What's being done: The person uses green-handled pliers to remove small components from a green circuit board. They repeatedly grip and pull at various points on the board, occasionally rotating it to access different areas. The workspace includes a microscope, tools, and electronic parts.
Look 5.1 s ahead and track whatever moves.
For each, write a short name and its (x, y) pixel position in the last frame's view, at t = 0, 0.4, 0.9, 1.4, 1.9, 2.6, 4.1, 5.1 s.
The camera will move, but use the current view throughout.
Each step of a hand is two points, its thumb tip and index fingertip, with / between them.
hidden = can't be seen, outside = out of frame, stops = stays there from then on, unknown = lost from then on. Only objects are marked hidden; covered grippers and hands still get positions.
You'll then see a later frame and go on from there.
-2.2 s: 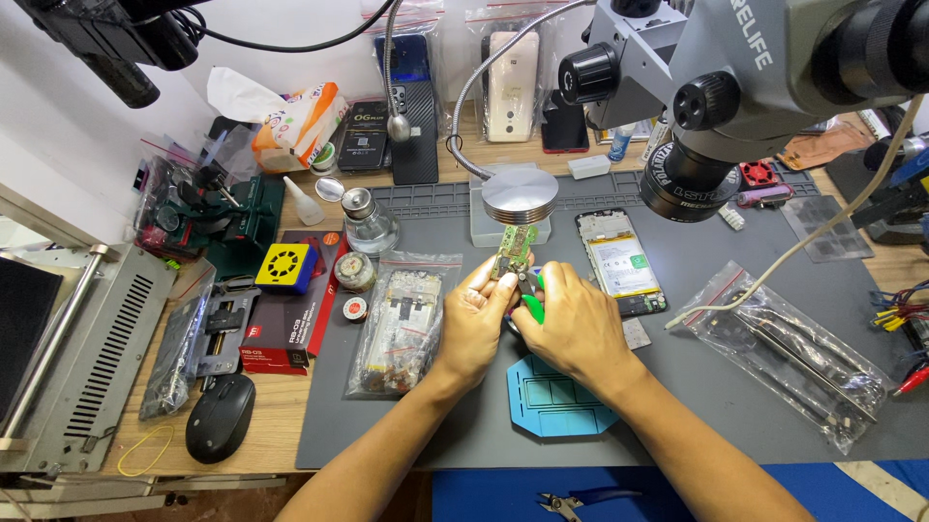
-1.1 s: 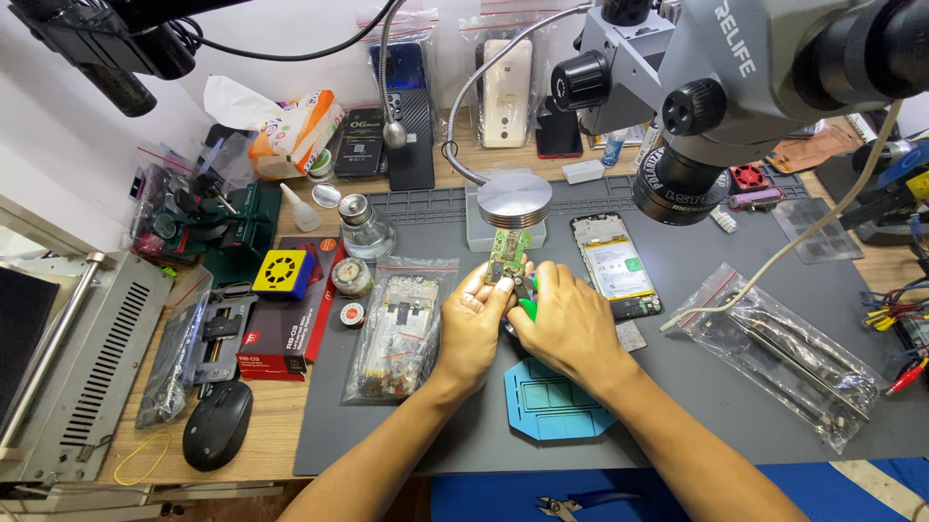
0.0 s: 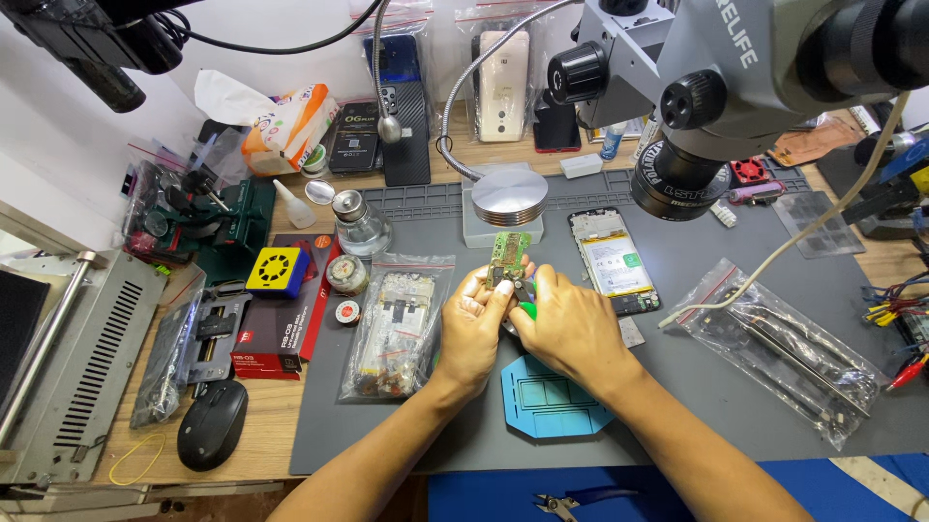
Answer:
green circuit board: (508, 260) (510, 265) (497, 308) (497, 306) (491, 303) stops
green-handled pliers: (525, 303) (529, 307) (525, 345) (525, 340) (519, 342) (521, 341) (509, 339) (512, 340)
left hand: (511, 280)/(512, 256) (517, 286)/(516, 261) (502, 332)/(503, 307) (502, 331)/(502, 307) (493, 331)/(491, 308) (496, 330)/(495, 306) (484, 331)/(485, 309) (489, 328)/(492, 311)
right hand: (511, 306)/(544, 293) (514, 313)/(548, 294) (514, 350)/(544, 332) (516, 346)/(547, 327) (505, 347)/(539, 327) (511, 343)/(541, 326) (502, 346)/(529, 327) (496, 343)/(532, 324)

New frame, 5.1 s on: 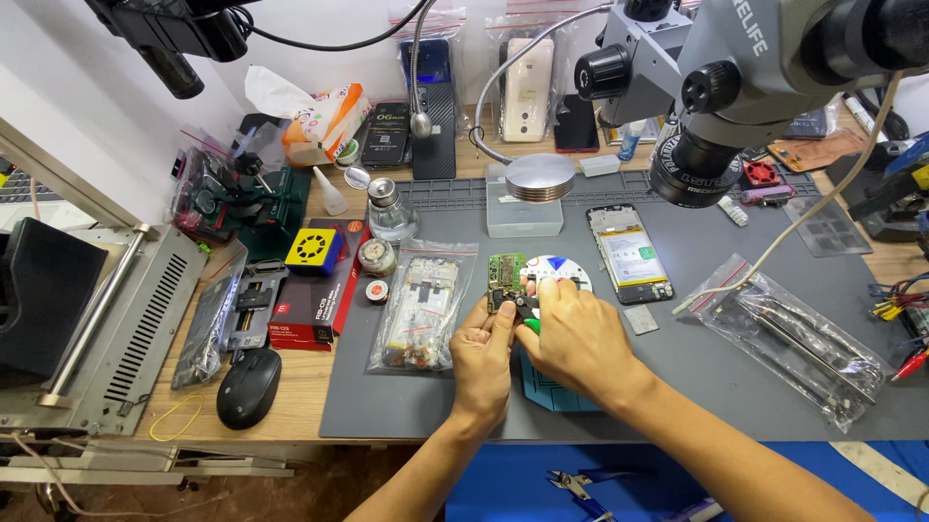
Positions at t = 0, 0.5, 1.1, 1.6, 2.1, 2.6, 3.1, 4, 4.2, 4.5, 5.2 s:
green circuit board: (507, 281) (507, 281) (507, 281) (511, 283) (506, 282) (519, 285) (522, 287) stops
green-handled pliers: (530, 319) (530, 319) (530, 317) (536, 316) (531, 315) (547, 315) (574, 319) (565, 313) stops
left hand: (510, 303)/(513, 289) (510, 302)/(511, 283) (511, 304)/(508, 285) (513, 304)/(515, 283) (512, 303)/(511, 283) (526, 305)/(525, 283) (521, 307)/(518, 286) (523, 309)/(523, 283) (526, 310)/(525, 281) stops
right hand: (515, 320)/(549, 305) (515, 320)/(549, 304) (515, 319)/(549, 302) (521, 314)/(556, 301) (521, 314)/(551, 301) (546, 323)/(566, 305) (566, 350)/(587, 314) (553, 316)/(575, 287) (553, 315)/(573, 286) (553, 315)/(573, 285) (557, 327)/(574, 308)

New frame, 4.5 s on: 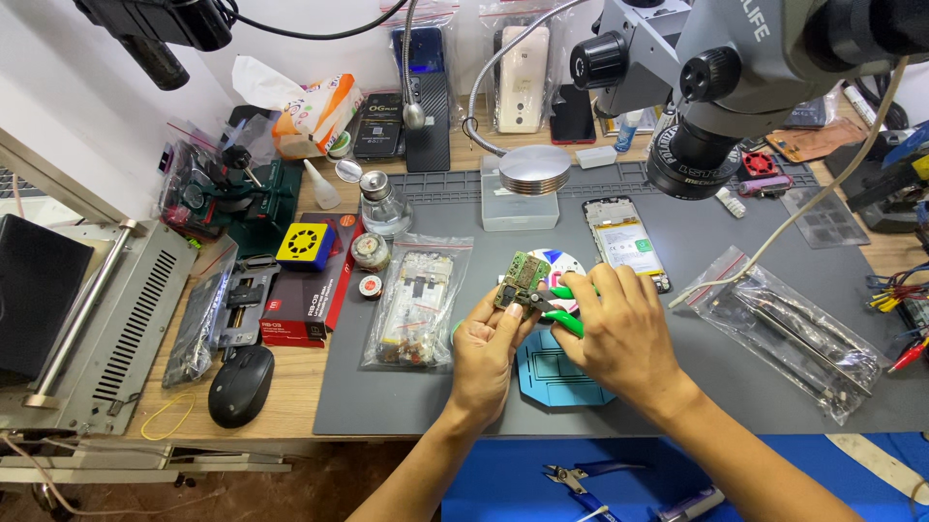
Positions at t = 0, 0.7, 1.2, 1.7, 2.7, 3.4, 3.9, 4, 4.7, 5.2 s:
green circuit board: (523, 281) (522, 281) (536, 287) (528, 287) (534, 287) (528, 286) (525, 294) (521, 296) (521, 295) (550, 318)
green-handled pliers: (559, 309) (556, 311) (575, 316) (557, 318) (573, 314) (560, 313) (553, 319) (551, 319) (554, 320) (614, 345)
left hand: (520, 306)/(519, 276) (523, 303)/(525, 275) (530, 308)/(536, 283) (521, 306)/(526, 283) (526, 306)/(530, 281) (525, 303)/(526, 280) (520, 301)/(523, 286) (518, 301)/(520, 284) (523, 302)/(520, 282) (569, 344)/(556, 300)
right hand: (549, 310)/(569, 279) (552, 322)/(569, 303) (555, 336)/(586, 355) (563, 331)/(574, 304) (561, 325)/(575, 327) (553, 325)/(570, 282) (551, 324)/(573, 315) (550, 326)/(569, 311) (555, 330)/(570, 311) (624, 356)/(625, 330)

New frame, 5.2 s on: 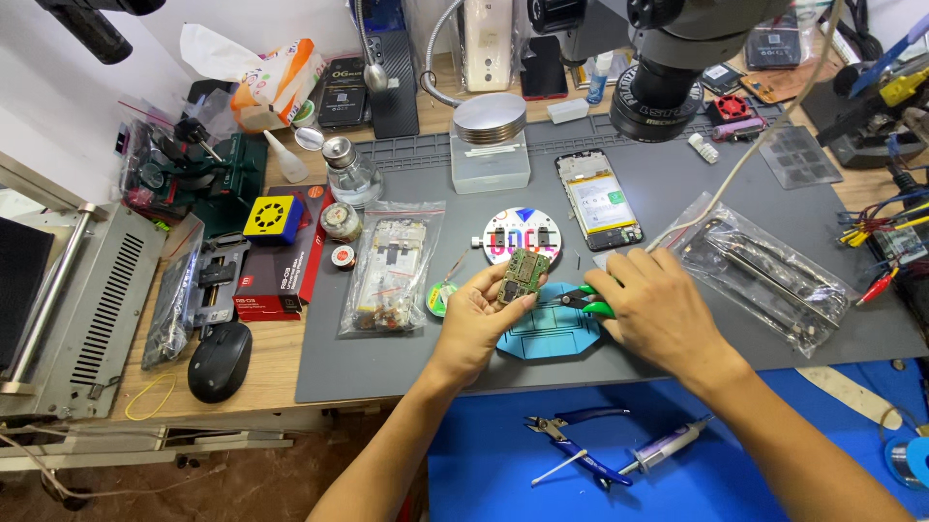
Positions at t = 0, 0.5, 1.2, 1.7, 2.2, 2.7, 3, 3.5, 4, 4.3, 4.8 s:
green circuit board: (523, 276) (535, 283) (540, 282) (524, 271) (520, 269) (522, 268) (513, 264) (519, 269) (522, 274) (515, 269) (497, 257)
green-handled pliers: (589, 300) (604, 295) (616, 305) (564, 307) (547, 302) (547, 305) (564, 295) (568, 293) (580, 292) (581, 303) (596, 276)
left hand: (542, 300)/(528, 258) (523, 295)/(531, 264) (531, 295)/(545, 265) (524, 284)/(528, 253) (517, 283)/(523, 252) (519, 282)/(524, 250) (507, 280)/(513, 251) (512, 287)/(521, 263) (520, 285)/(530, 259) (512, 281)/(521, 256) (499, 278)/(502, 243)
right hand: (600, 310)/(598, 284) (598, 292)/(599, 277) (601, 299)/(596, 284) (541, 312)/(551, 292) (534, 309)/(541, 291) (536, 308)/(539, 291) (546, 300)/(541, 279) (544, 297)/(542, 298) (556, 300)/(558, 304) (572, 319)/(570, 307) (579, 309)/(588, 277)

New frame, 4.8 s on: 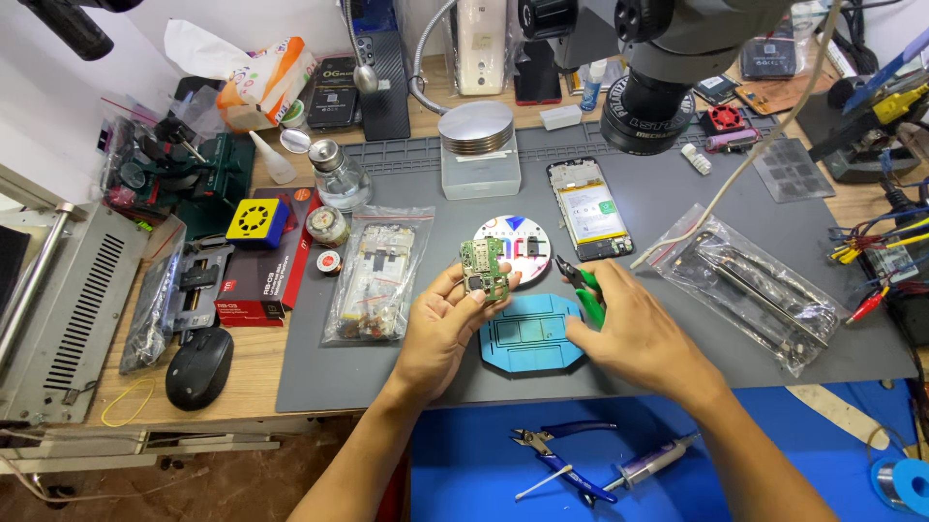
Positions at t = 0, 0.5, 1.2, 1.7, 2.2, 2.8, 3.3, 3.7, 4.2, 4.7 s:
green circuit board: (483, 270) (476, 221) (474, 217) (472, 222) (471, 222) (471, 220) (471, 220) (470, 220) (467, 214) (462, 213)
green-handled pliers: (584, 290) (545, 254) (522, 235) (527, 250) (529, 243) (518, 247) (513, 247) (510, 247) stops
left hand: (485, 292)/(489, 255) (482, 242)/(483, 203) (484, 240)/(484, 207) (489, 243)/(490, 209) (487, 245)/(487, 213) (487, 241)/(491, 207) (487, 238)/(490, 204) (483, 237)/(490, 210) (481, 235)/(487, 204) (479, 231)/(482, 197)
right hand: (566, 323)/(576, 290) (534, 271)/(539, 222) (506, 245)/(512, 211) (510, 257)/(518, 215) (520, 255)/(520, 211) (503, 259)/(508, 223) (501, 257)/(501, 222) (498, 255)/(498, 221) (494, 254)/(497, 217) (489, 253)/(493, 216)

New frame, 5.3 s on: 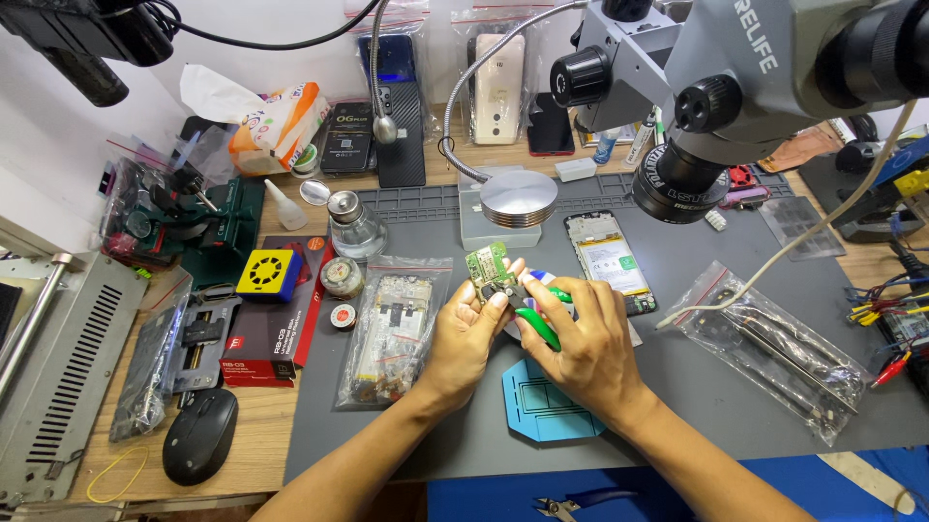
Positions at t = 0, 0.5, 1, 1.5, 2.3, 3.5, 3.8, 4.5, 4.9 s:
left hand: (508, 291)/(510, 256) (507, 293)/(510, 258) (504, 294)/(504, 257) (507, 292)/(508, 257) (508, 292)/(513, 261) (507, 294)/(511, 266) (509, 296)/(513, 268) (508, 295)/(512, 267) (515, 310)/(496, 249)

